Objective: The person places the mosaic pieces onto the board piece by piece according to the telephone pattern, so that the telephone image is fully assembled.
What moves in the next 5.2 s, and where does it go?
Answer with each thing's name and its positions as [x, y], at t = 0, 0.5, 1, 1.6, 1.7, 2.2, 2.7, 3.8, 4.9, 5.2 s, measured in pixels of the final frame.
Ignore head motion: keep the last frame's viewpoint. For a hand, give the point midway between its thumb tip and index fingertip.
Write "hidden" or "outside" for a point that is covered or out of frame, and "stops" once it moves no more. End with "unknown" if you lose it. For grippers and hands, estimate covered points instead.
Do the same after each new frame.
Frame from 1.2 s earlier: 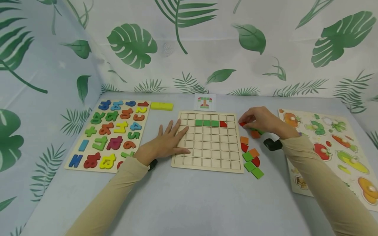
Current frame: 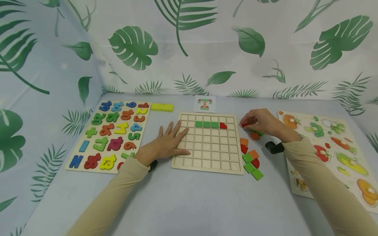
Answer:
red quarter-circle tile: [245, 125] [221, 121] [196, 121] [191, 124] stops
right hand: [248, 126] [226, 122] [203, 122] [198, 123] [198, 123] [197, 124] [196, 124] [240, 132] [267, 136] [267, 136]

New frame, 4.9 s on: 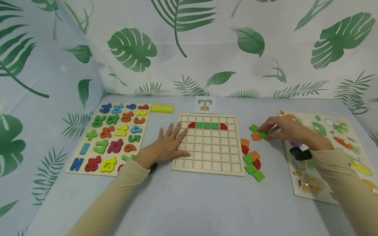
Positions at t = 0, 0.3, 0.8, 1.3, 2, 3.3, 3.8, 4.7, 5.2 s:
green square tile: [263, 134] [264, 134] [265, 134] [265, 134] [241, 124] [224, 132] stops
right hand: [268, 136] [269, 136] [270, 136] [271, 137] [247, 125] [229, 131] [229, 132] [230, 133] [238, 129]

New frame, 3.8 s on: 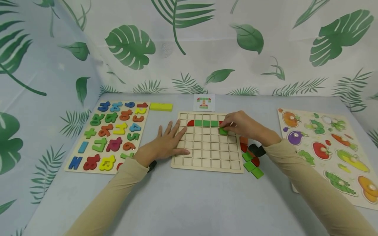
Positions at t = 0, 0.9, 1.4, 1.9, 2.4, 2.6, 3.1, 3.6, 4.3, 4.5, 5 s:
green square tile: [253, 126] [253, 126] [253, 126] [253, 126] [253, 126] [252, 126] [253, 126] [254, 126] [246, 124] [236, 121] [203, 123]
right hand: [228, 130] [229, 132] [237, 127] [256, 128] [257, 128] [255, 129] [259, 128] [259, 128] [251, 125] [240, 120] [209, 123]

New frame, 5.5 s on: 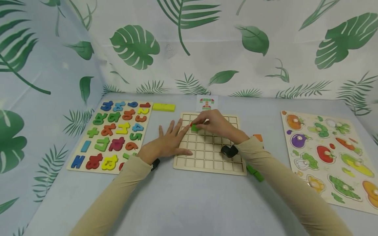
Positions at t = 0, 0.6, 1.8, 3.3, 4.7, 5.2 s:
right hand: [200, 126] [198, 127] [197, 129] [261, 139] [263, 139] [260, 136]

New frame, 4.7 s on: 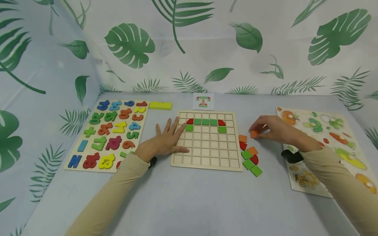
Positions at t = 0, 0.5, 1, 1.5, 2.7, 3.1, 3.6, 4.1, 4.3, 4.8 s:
orange square tile: [254, 134] [251, 131] [221, 122] [206, 123] [205, 129] stops
right hand: [258, 136] [256, 132] [226, 122] [212, 124] [210, 128] [210, 128] [210, 128] [213, 130] [223, 129] [247, 137]

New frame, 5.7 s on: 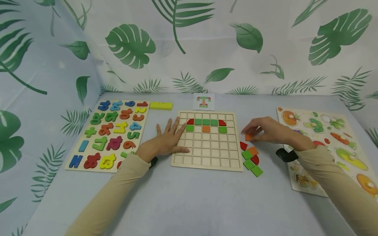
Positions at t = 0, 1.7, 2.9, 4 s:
orange square tile: [249, 137] [227, 129] [206, 137] [206, 137]
right hand: [251, 138] [231, 130] [210, 136] [210, 136]

